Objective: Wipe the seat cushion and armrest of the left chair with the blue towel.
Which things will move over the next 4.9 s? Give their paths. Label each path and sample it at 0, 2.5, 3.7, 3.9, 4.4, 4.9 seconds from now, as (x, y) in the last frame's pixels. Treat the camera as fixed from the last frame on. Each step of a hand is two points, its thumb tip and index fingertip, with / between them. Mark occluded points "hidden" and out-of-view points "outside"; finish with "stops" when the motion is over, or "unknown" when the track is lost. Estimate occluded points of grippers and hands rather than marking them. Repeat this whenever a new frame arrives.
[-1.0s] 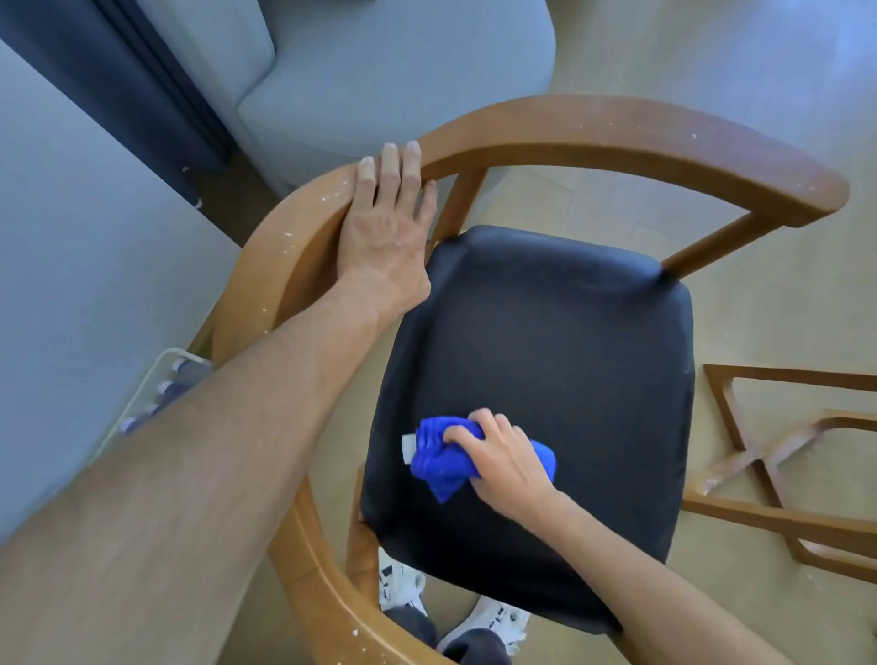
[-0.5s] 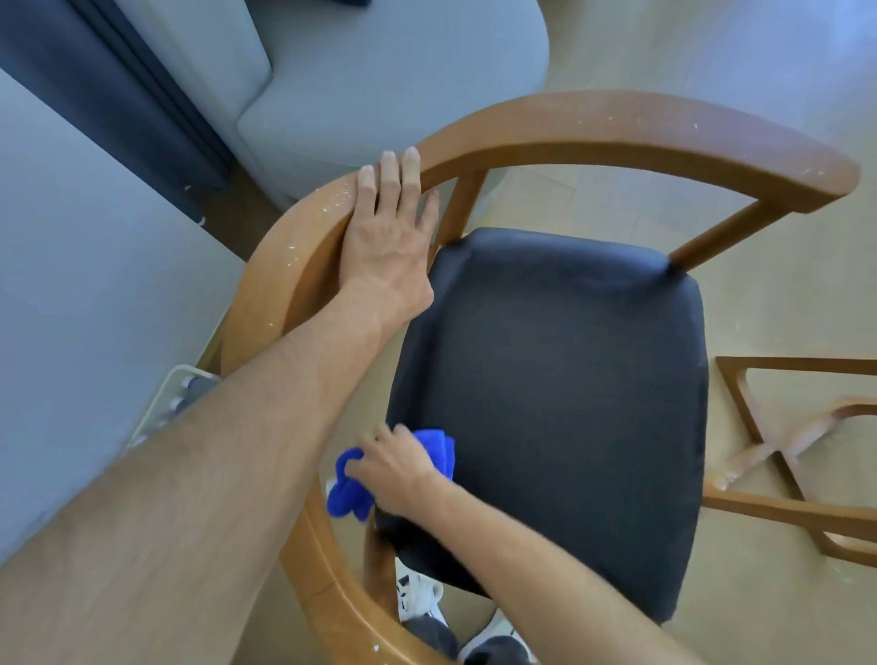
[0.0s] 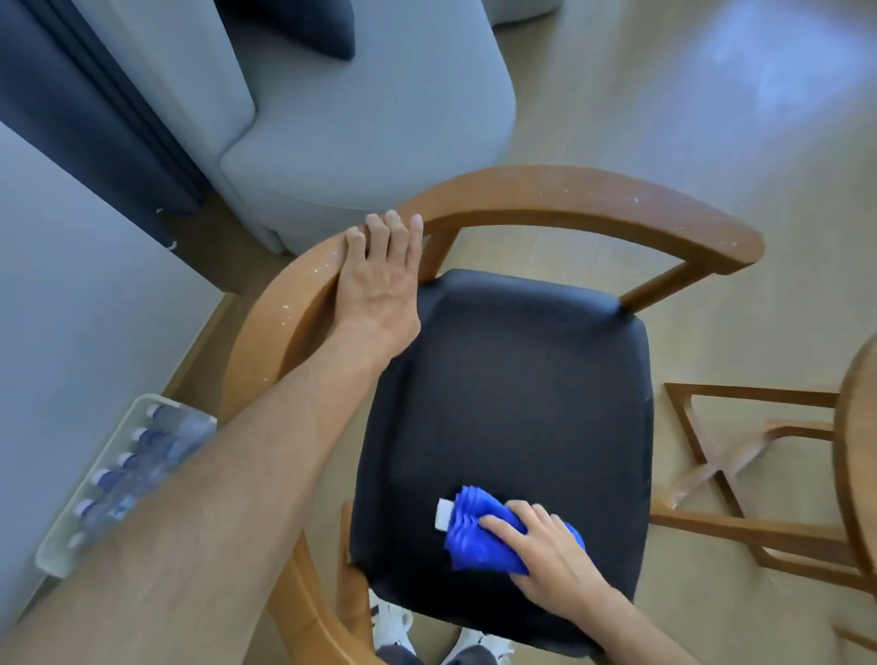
blue towel: (500, 535) (649, 435) (598, 314) (530, 294) (461, 318) (677, 372)
left hand: (403, 283)/(409, 210) (424, 249)/(398, 207) (434, 245)/(415, 175) (433, 245)/(412, 175) (427, 238)/(405, 182) (431, 243)/(404, 188)
right hand: (516, 588)/(485, 531) (650, 422)/(663, 393) (595, 316)/(587, 282) (514, 284)/(517, 253) (459, 333)/(426, 314) (692, 361)/(677, 331)

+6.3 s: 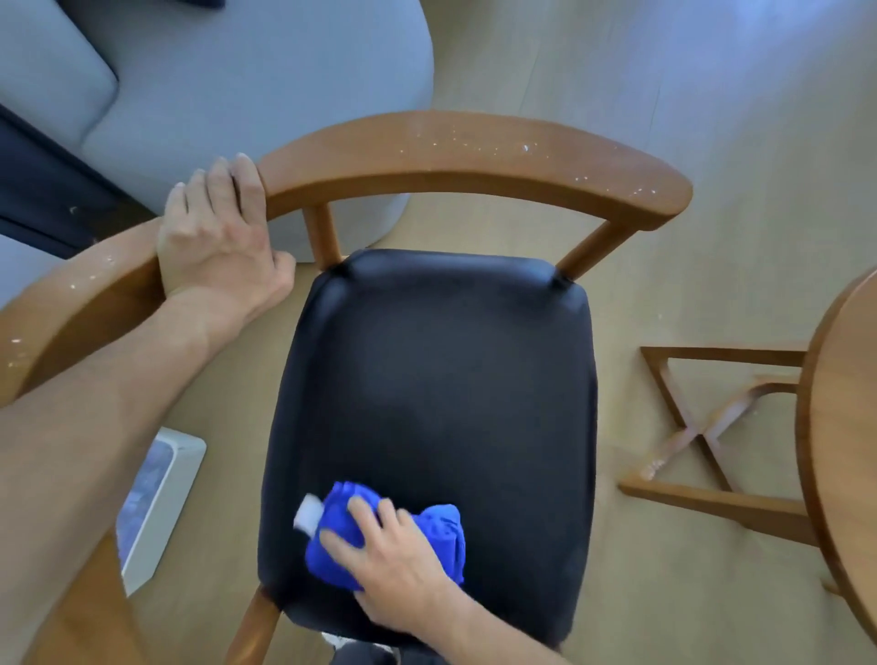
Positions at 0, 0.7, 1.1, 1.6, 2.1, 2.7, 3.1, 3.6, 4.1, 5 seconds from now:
blue towel: (381, 537) (544, 464) (605, 577) (397, 512) (147, 228) (198, 221) (23, 396) (29, 593) (45, 574) outside
left hand: (270, 245)/(233, 159) (272, 238)/(239, 155) (277, 266)/(235, 168) (205, 294)/(192, 207) outside (245, 237)/(205, 168) (81, 412)/outside (111, 577)/outside (103, 573)/outside (30, 579)/(62, 548)
right hand: (359, 606)/(332, 551) (558, 490)/(542, 445) (623, 594)/(609, 556) (377, 503)/(391, 448) (118, 209)/(155, 154) (295, 238)/(268, 153) (271, 225)/(258, 147) (141, 242)/(119, 206) outside outside/(127, 659)

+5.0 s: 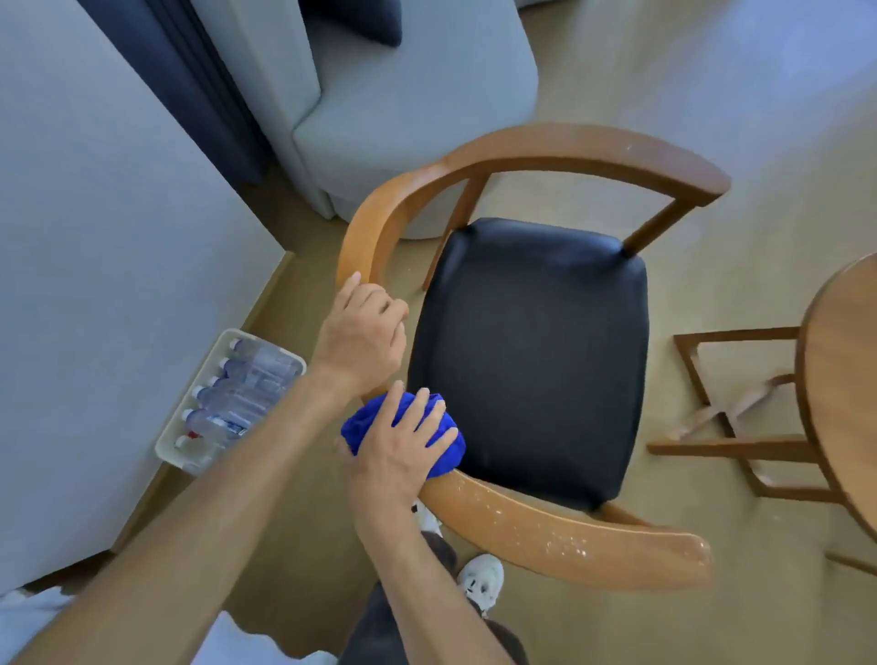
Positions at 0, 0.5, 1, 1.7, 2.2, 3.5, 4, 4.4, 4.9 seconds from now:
blue towel: (403, 433) (573, 548) (496, 505) (508, 520) (463, 494) (534, 525) (456, 469) (416, 254) (488, 185)
left hand: (397, 320)/(394, 318) (428, 397)/(399, 401) (427, 391)/(403, 407) (430, 395)/(405, 414) (422, 396)/(402, 409) (430, 390)/(420, 405) (418, 361)/(424, 376) (357, 280)/(350, 262) (433, 197)/(411, 157)
right hand: (335, 445)/(395, 400) (558, 597)/(548, 530) (448, 500)/(467, 469) (494, 514)/(498, 483) (425, 487)/(441, 472) (516, 518)/(548, 494) (423, 478)/(434, 458) (387, 232)/(388, 211) (474, 152)/(466, 140)

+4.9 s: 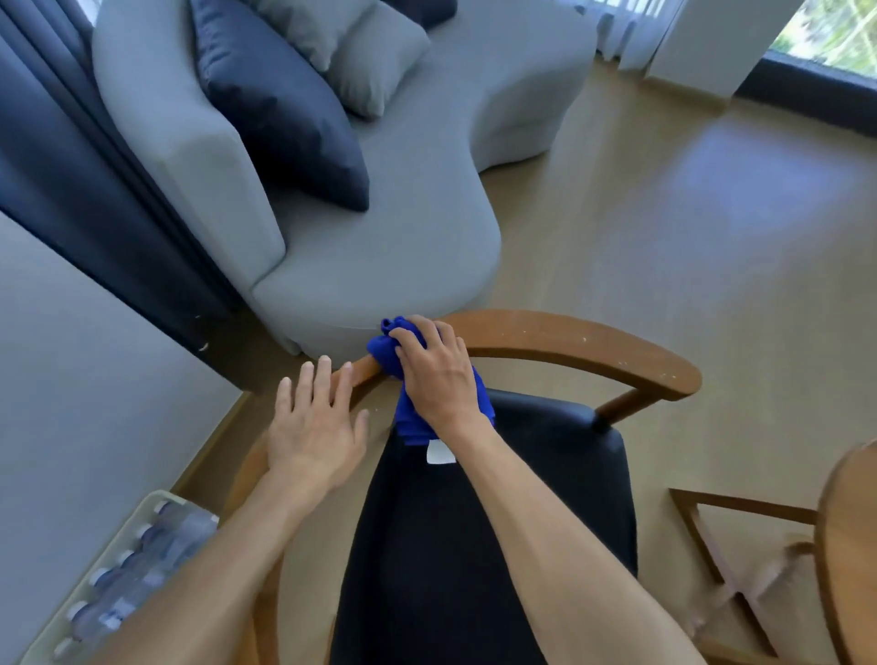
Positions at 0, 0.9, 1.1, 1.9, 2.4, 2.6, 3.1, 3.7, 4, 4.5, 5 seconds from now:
blue towel: (428, 384) (609, 345) (475, 328) (480, 349) (651, 430) (810, 399) hidden hidden hidden hidden hidden
left hand: (364, 400)/(343, 353) (417, 373)/(385, 351) (412, 378)/(384, 354) (407, 377)/(384, 355) (640, 299)/(619, 350) (845, 317)/(801, 267) unknown
right hand: (412, 351)/(404, 336) (591, 325)/(601, 327) (441, 326)/(450, 315) (470, 364)/(465, 350) (636, 424)/(682, 364) (808, 409)/outside unknown

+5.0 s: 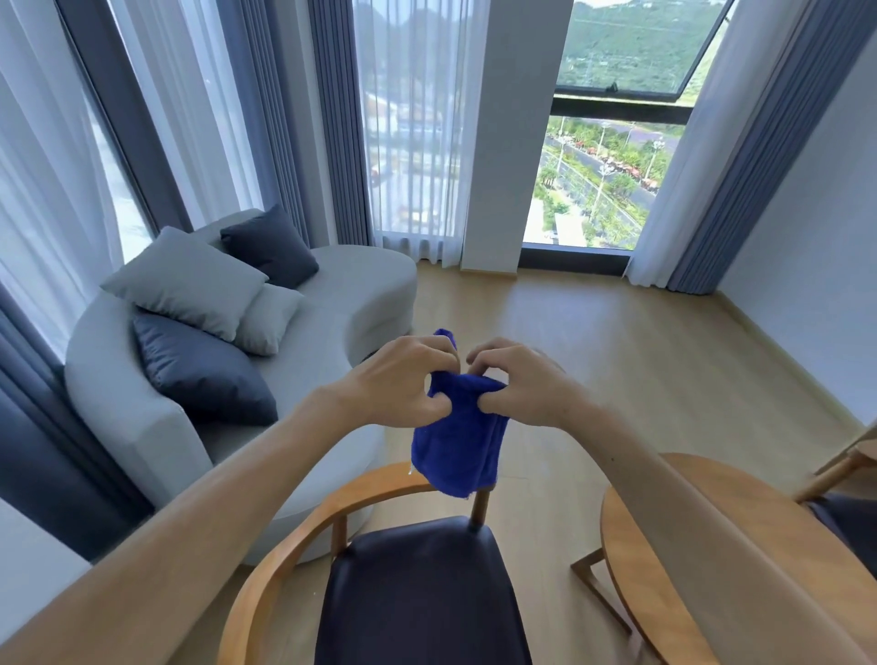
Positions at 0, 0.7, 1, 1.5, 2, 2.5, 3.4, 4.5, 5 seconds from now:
blue towel: (459, 425) (470, 410) (447, 401) (433, 470) (395, 566) (393, 584) (391, 563) (494, 567) outside
left hand: (439, 393)/(445, 395) (454, 378)/(439, 326) (459, 395)/(452, 356) (396, 465)/(388, 448) (362, 499)/(359, 492) (335, 478)/(324, 488) stops
right hand: (480, 397)/(464, 389) (477, 376)/(474, 365) (469, 353)/(466, 295) (468, 445)/(474, 436) (414, 603)/(421, 595) (362, 595)/(377, 553) (389, 567)/(370, 550) (498, 554)/(500, 534) outside

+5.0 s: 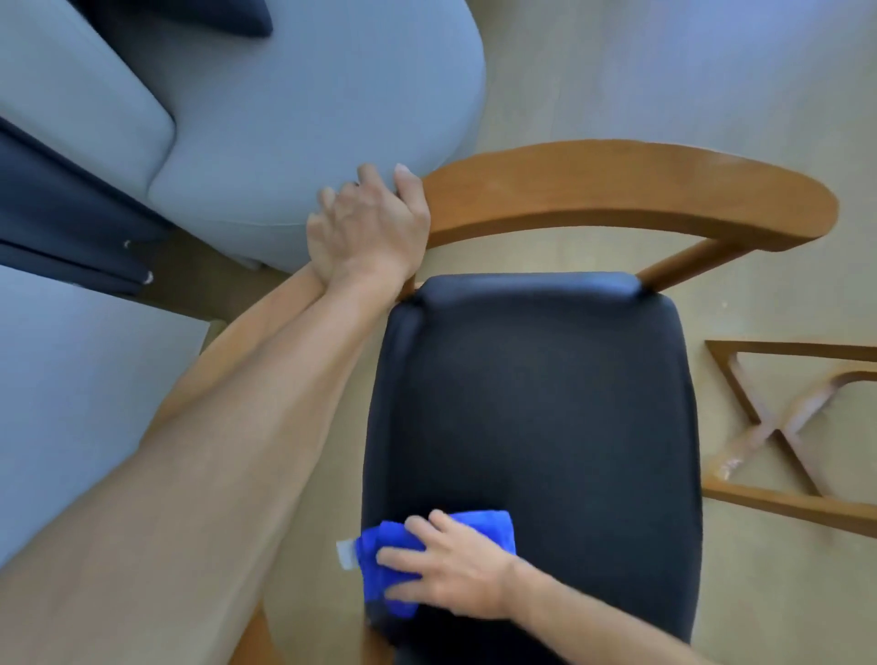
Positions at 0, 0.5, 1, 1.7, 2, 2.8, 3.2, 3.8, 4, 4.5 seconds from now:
blue towel: (432, 555) (432, 592) (646, 338) (467, 409) (617, 407) (575, 546) (526, 535) outside (440, 627) (413, 620)
left hand: (394, 161)/(372, 187) (394, 161)/(368, 189) (395, 164)/(367, 195) (393, 162)/(364, 193) (404, 158)/(376, 179) (376, 319)/(354, 240) (313, 405)/(284, 320) (282, 448)/(242, 363) (278, 453)/(239, 362) (275, 455)/(241, 366)
right hand: (432, 583)/(400, 588) (425, 627)/(407, 638) (662, 335)/(655, 290) (485, 436)/(445, 424) (612, 438)/(611, 380) (591, 577)/(543, 542) (506, 565)/(501, 515) outside outside outside/(383, 660)

